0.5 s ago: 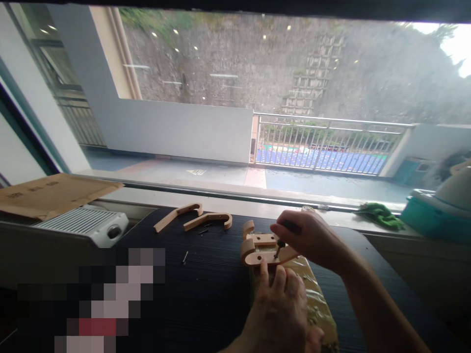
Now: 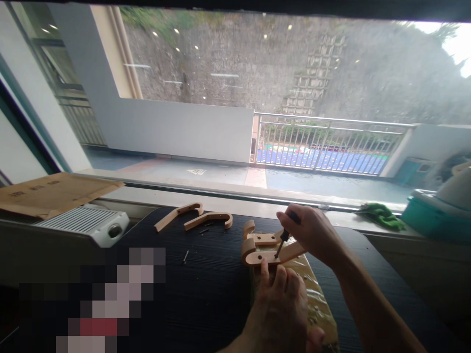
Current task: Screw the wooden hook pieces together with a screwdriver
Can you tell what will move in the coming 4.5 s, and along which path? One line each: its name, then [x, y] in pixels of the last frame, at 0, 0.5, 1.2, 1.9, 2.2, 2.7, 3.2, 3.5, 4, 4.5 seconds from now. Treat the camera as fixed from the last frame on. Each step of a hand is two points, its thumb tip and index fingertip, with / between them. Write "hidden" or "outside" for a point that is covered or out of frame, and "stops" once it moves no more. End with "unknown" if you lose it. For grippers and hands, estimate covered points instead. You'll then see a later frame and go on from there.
right hand: [278, 213]/[293, 229] [275, 217]/[287, 229] [277, 224]/[277, 231] [280, 219]/[280, 234] [277, 222]/[276, 232] [276, 219]/[287, 235] [274, 226]/[274, 232] [271, 241]/[274, 244] [275, 222]/[291, 234] [277, 226]/[280, 230]

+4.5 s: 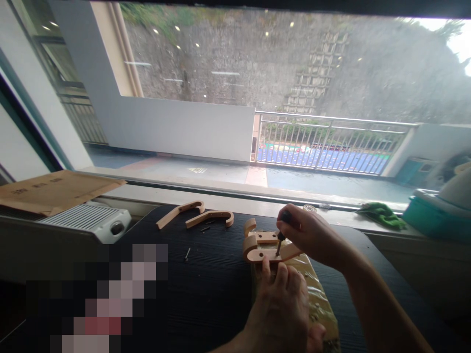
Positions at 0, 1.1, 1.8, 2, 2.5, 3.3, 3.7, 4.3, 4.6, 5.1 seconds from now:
right hand: [279, 224]/[282, 228] [279, 218]/[289, 225] [282, 214]/[290, 224] [282, 215]/[288, 225] [283, 218]/[287, 224] [279, 219]/[284, 227] [282, 221]/[283, 228] [282, 214]/[289, 224] [280, 228]/[277, 222] [283, 231]/[286, 236]

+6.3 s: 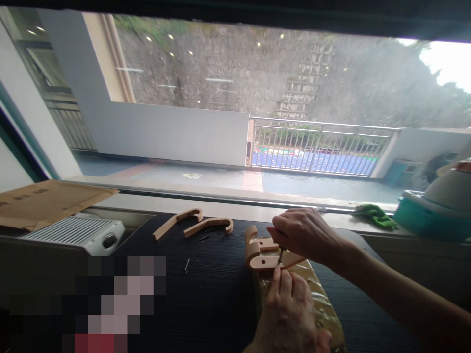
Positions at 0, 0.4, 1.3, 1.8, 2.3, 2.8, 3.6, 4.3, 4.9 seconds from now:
left hand: [321, 332]/[308, 287] [330, 334]/[306, 283] [330, 331]/[306, 282] [329, 333]/[306, 282] [330, 332]/[308, 284] [328, 331]/[306, 282] [330, 335]/[312, 285] [314, 318]/[312, 288] [319, 331]/[311, 286]
right hand: [272, 227]/[285, 236] [278, 218]/[290, 230] [280, 222]/[291, 231] [275, 219]/[287, 230] [281, 230]/[293, 236] [282, 218]/[292, 230] [283, 220]/[295, 233] [283, 229]/[297, 237] [283, 220]/[295, 231]

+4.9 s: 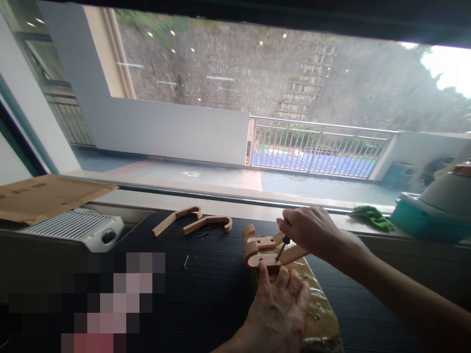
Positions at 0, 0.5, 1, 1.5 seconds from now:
left hand: [314, 327]/[307, 284] outside/[308, 282] [319, 352]/[309, 283] [321, 348]/[309, 285]
right hand: [282, 219]/[293, 230] [276, 228]/[288, 235] [281, 234]/[291, 240] [281, 234]/[289, 239]

